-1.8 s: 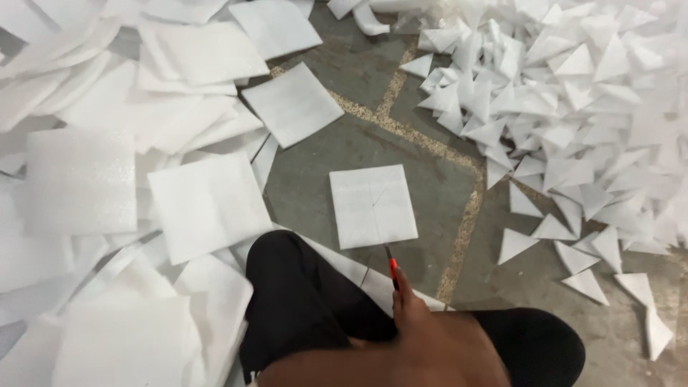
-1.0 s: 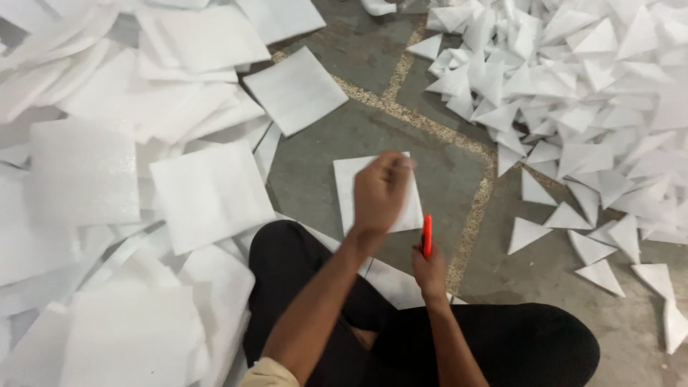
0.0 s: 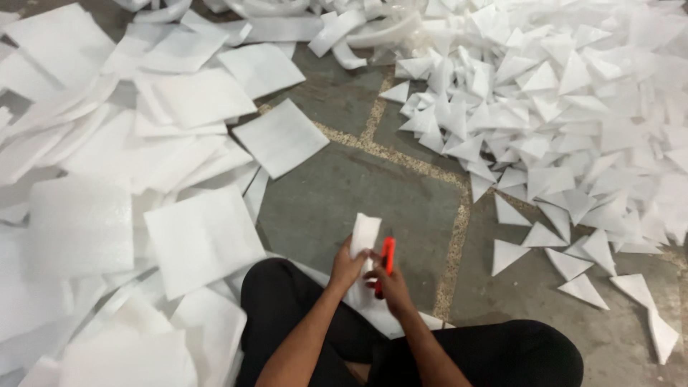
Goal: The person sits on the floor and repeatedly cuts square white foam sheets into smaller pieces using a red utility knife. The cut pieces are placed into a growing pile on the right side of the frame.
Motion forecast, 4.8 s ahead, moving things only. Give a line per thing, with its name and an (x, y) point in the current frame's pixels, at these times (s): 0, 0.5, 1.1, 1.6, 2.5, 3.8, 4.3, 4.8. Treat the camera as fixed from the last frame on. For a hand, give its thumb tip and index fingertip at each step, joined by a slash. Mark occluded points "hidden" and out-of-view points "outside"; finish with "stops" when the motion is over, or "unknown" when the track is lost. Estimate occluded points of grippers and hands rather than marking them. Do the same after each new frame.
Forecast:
red utility knife: (388, 258) (386, 261) (385, 278) (416, 274) (452, 263) (345, 219) (336, 199) (382, 308)
square white foam sheet: (364, 242) (348, 280) (360, 313) (401, 311) hidden hidden hidden hidden
square white foam sheet: (204, 240) (204, 240) (204, 240) (204, 240) (204, 240) (333, 224) (332, 227) (344, 227)
left hand: (365, 247)/(360, 233) (343, 243)/(343, 230) (366, 305)/(367, 276) (389, 300)/(382, 268) (273, 226)/(254, 191) (336, 255)/(327, 216) (339, 258)/(329, 217) (344, 256)/(335, 226)
right hand: (378, 260)/(374, 254) (368, 279)/(373, 274) (372, 301)/(377, 275) (408, 289)/(418, 278) (436, 266)/(438, 267) (350, 241)/(347, 215) (342, 216)/(339, 196) (391, 333)/(386, 304)

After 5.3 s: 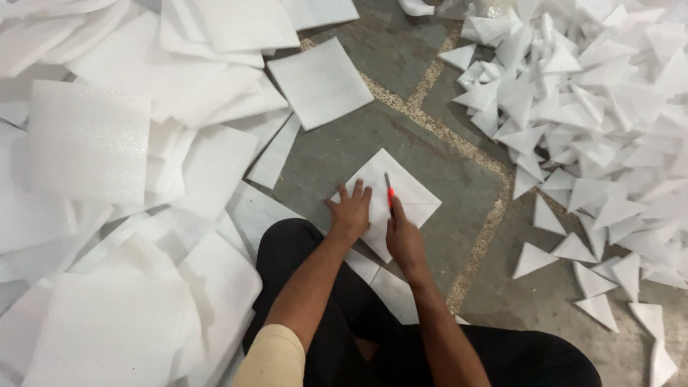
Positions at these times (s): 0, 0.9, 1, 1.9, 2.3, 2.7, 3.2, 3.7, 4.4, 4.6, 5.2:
red utility knife: (391, 198) (396, 288) (399, 264) (396, 261) (399, 252) (393, 188) (397, 256) (448, 229) (430, 233) (432, 231) (416, 268)
square white foam sheet: (385, 204) (391, 202) (391, 199) (388, 197) (392, 200) (389, 201) (389, 203) (404, 217) (403, 222) (411, 229) (410, 273)
left hand: (367, 225)/(368, 187) (374, 228)/(369, 192) (378, 226)/(367, 194) (376, 224)/(370, 184) (379, 223)/(374, 203) (374, 221)/(376, 189) (378, 227)/(374, 189) (374, 219)/(368, 191) (395, 218)/(395, 207) (393, 221)/(397, 206) (398, 257)/(398, 239)
right hand: (390, 221)/(397, 195) (401, 314)/(403, 284) (401, 292)/(405, 263) (398, 282)/(400, 256) (401, 280)/(408, 252) (392, 210)/(396, 187) (399, 277)/(401, 250) (439, 245)/(443, 238) (412, 236)/(409, 228) (410, 240)/(408, 238) (402, 275)/(415, 259)

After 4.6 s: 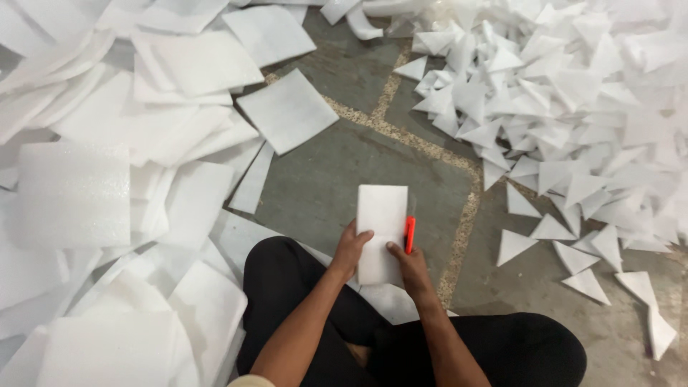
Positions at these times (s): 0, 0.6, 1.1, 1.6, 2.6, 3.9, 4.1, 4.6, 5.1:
red utility knife: (410, 233) (395, 270) (419, 244) (448, 257) (435, 249) (363, 239) (347, 201) (338, 175) (367, 294)
square white foam sheet: (382, 233) (377, 272) (374, 245) (406, 279) hidden hidden hidden hidden hidden
square white foam sheet: (287, 111) (287, 111) (287, 111) (287, 111) (281, 100) (347, 210) (350, 211) stops
left hand: (369, 229)/(372, 215) (380, 263)/(379, 246) (369, 244)/(355, 220) (390, 275)/(384, 238) (304, 168)/(289, 138) (330, 242)/(328, 194) (331, 241)/(330, 193) stops
right hand: (389, 245)/(389, 243) (383, 278)/(392, 262) (401, 258)/(411, 255) (436, 267)/(446, 257) (419, 254)/(429, 245) (363, 264)/(371, 234) (349, 228)/(351, 199) (342, 193)/(341, 170) (374, 318)/(372, 288)

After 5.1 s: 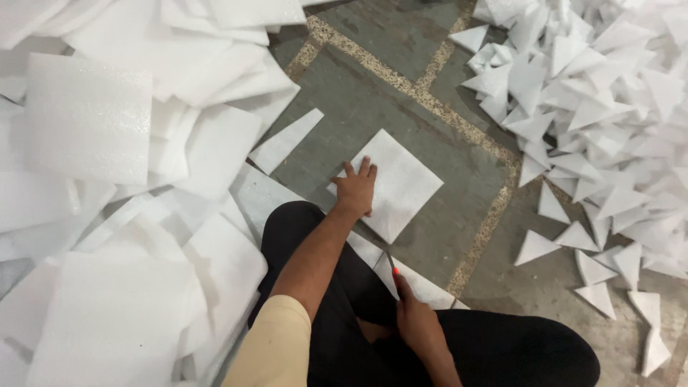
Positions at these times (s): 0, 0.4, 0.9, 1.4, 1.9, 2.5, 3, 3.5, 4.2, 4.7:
red utility knife: (396, 274) (400, 220) (387, 142) (394, 264) (397, 181) (399, 228) (404, 234) (403, 159) (402, 259) (447, 205)
square white foam sheet: (386, 186) (388, 182) (387, 181) (388, 185) (392, 181) (395, 178) (392, 169) (397, 177) (397, 178) (406, 197)
left hand: (368, 213)/(372, 167) (374, 208)/(372, 169) (374, 208)/(371, 163) (375, 209)/(373, 166) (381, 208)/(375, 166) (383, 206)/(378, 165) (383, 205)/(381, 175) (376, 193)/(384, 164) stops
right hand: (400, 299)/(401, 269) (398, 246)/(407, 216) (386, 160)/(390, 137) (398, 290)/(400, 260) (396, 205)/(403, 178) (400, 247)/(403, 222) (404, 264)/(413, 235) (400, 183)/(406, 159) (404, 281)/(413, 256) (435, 218)/(437, 218)

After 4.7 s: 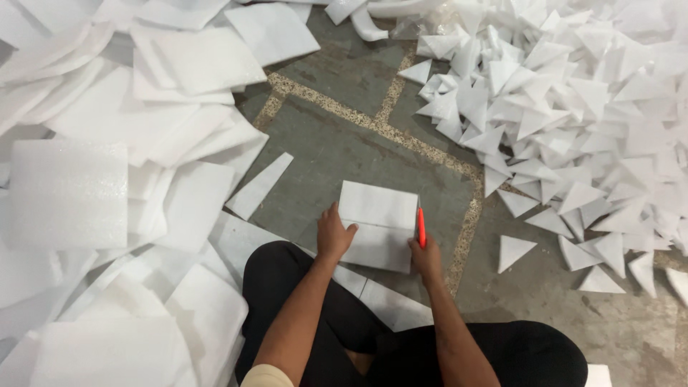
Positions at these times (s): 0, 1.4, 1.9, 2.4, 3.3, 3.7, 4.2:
red utility knife: (421, 226) (396, 267) (460, 249) (489, 245) (437, 234) (421, 240) (456, 258)
square white foam sheet: (377, 225) (380, 287) (403, 265) (460, 209) hidden hidden hidden
square white foam sheet: (105, 353) (105, 353) (105, 353) (105, 353) (92, 361) (121, 285) (357, 131)
left hand: (356, 226)/(337, 203) (378, 295)/(382, 259) (378, 253)/(368, 223) (459, 244)/(485, 203) outside (93, 281)/(59, 289) (289, 152)/(259, 118)
right hand: (412, 240)/(415, 240) (388, 294)/(397, 261) (442, 265)/(456, 251) (479, 248)/(470, 242) (422, 236)/(421, 236) (410, 248)/(408, 241) (438, 264)/(436, 255)

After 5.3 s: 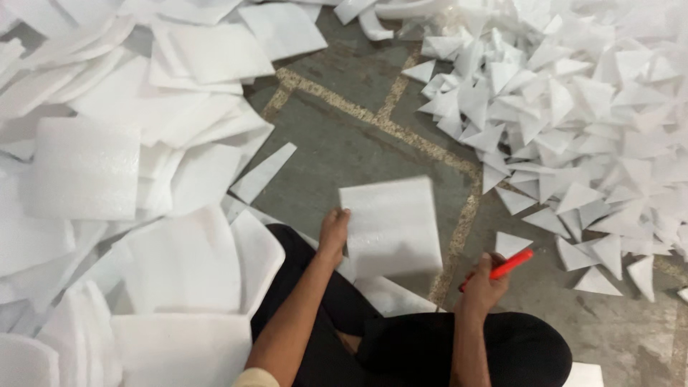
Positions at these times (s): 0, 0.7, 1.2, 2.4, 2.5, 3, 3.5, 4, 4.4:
red utility knife: (507, 266) (375, 217) (359, 169) (367, 206) (365, 188) (367, 191) (379, 263) (364, 186) (369, 223)
square white foam sheet: (391, 228) (363, 205) stops
left hand: (349, 212)/(347, 211) (347, 232)/(348, 191) (350, 220)/(350, 190) (352, 233)/(347, 190) (352, 232)/(347, 190) (354, 231)/(349, 191) (358, 228)/(344, 195) (353, 227)/(348, 189) (358, 230)/(350, 190)
right hand: (479, 257)/(483, 254) (374, 243)/(379, 214) (361, 187)/(361, 165) (369, 230)/(373, 205) (366, 211)/(369, 187) (370, 211)/(370, 190) (382, 290)/(385, 260) (364, 206)/(368, 184) (372, 245)/(372, 221)

